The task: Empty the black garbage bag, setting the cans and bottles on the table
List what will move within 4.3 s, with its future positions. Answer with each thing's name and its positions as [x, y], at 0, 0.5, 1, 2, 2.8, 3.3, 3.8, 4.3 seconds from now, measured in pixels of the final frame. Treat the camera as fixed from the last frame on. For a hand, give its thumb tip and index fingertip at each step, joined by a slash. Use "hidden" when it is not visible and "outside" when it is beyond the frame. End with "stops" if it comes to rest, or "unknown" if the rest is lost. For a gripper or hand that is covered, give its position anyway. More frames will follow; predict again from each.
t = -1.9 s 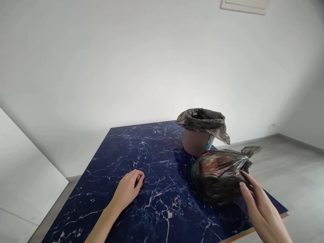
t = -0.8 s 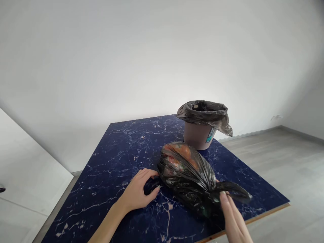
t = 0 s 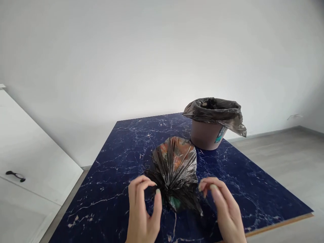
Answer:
black garbage bag: [174, 171] [172, 169] [177, 172] [173, 172] [174, 174] [174, 174] [173, 175] [171, 180]
left hand: [155, 190]/[154, 185] [163, 204]/[160, 198] [167, 205]/[162, 198] [147, 199]/[147, 204] [159, 203]/[156, 205] [152, 201]/[150, 207] [137, 197]/[138, 202] [146, 199]/[144, 197]
right hand: [213, 188]/[202, 185] [173, 196]/[172, 197] [180, 202]/[179, 204] [198, 188]/[197, 189] [183, 198]/[186, 198] [203, 184]/[205, 187] [215, 181]/[214, 185] [197, 201]/[195, 193]

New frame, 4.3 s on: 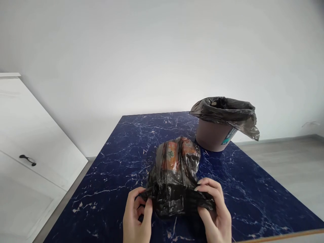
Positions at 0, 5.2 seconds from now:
black garbage bag: [174, 177] [151, 189]
right hand: [200, 200]/[198, 192] [197, 188]/[208, 167]

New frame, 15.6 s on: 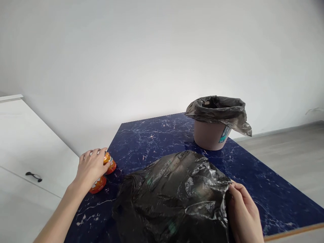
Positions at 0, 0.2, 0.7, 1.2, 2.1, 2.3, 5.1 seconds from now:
right hand: [229, 185]/[226, 189] [228, 185]/[225, 189] [229, 185]/[225, 188] [229, 184]/[226, 188] [229, 183]/[226, 188] [229, 184]/[225, 188] [239, 184]/[239, 190]

